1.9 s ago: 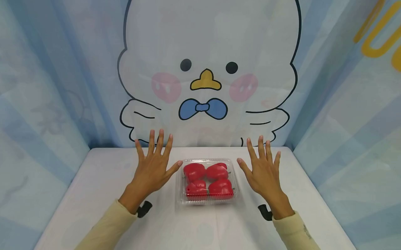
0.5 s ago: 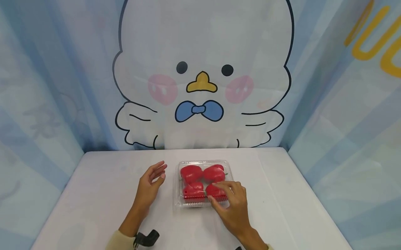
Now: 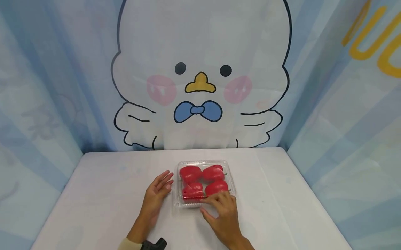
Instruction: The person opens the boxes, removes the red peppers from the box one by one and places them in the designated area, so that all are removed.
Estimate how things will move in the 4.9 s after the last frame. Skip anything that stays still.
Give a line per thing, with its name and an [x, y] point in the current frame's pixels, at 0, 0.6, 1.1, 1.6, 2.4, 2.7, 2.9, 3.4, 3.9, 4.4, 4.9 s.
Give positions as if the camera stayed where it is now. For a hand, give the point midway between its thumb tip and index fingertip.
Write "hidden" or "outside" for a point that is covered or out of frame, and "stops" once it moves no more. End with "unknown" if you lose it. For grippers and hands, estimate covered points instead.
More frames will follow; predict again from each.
clear plastic clamshell box lid: [204, 183] [204, 182] [204, 181] [203, 179] [204, 177] [204, 174] [204, 172] [209, 168] [206, 160] [206, 153] [203, 150]
left hand: [172, 177] [176, 180] [176, 181] [177, 182] [179, 183] stops
right hand: [202, 204] [203, 205] [203, 204] [202, 201] [204, 195] [206, 190] [206, 188] [210, 177] [211, 164] [221, 155] [229, 149]

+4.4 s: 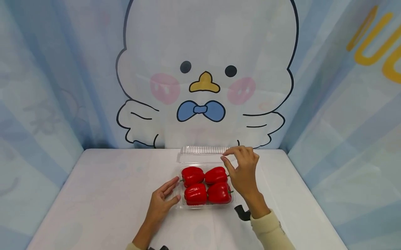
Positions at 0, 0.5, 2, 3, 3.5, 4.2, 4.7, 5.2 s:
clear plastic clamshell box lid: [209, 153] [206, 150] [206, 143] [203, 144] stops
right hand: [224, 155] [232, 150] [233, 144] [229, 148] [229, 150] [227, 150] [225, 164] [222, 182]

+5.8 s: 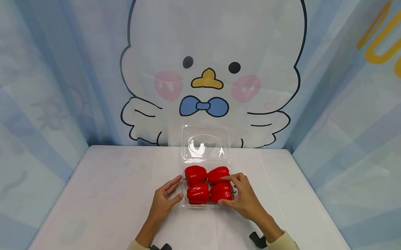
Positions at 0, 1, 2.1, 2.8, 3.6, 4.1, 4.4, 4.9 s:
red bell pepper: [222, 192] [224, 190] [231, 178] [241, 167] [250, 167] [250, 171] stops
right hand: [221, 189] [222, 189] [232, 176] [243, 165] [252, 164] [252, 168] stops

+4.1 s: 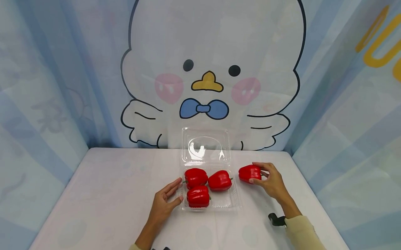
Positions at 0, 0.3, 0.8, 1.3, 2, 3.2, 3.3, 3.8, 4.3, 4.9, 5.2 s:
right hand: [252, 170] [252, 171] [253, 170] [255, 170] [247, 167] [220, 178] [219, 178] [219, 180] [221, 180] [223, 177] [226, 176]

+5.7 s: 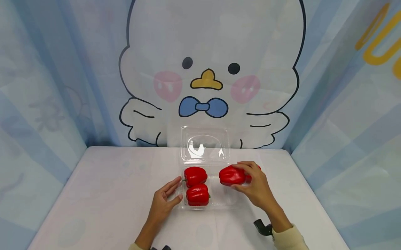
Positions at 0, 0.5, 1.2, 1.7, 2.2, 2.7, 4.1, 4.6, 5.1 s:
red bell pepper: [232, 176] [242, 178] [251, 184] [254, 189] [255, 192] stops
right hand: [233, 175] [243, 177] [252, 182] [255, 186] [257, 189] [256, 190] [249, 183] [230, 185] [215, 187]

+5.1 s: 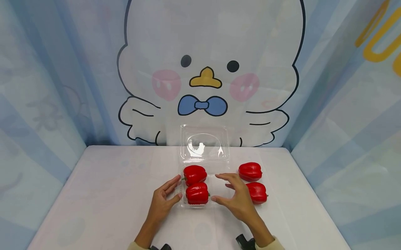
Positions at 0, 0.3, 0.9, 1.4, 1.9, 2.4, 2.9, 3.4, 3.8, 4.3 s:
red bell pepper: [197, 193] [197, 193] [197, 193] [197, 193] [198, 193] [202, 189] [212, 183] [227, 176] [241, 172] [253, 168]
right hand: [215, 186] [207, 187] [198, 190] [198, 189] [200, 187] [204, 184] [214, 178] [229, 171] [244, 167] [256, 163]

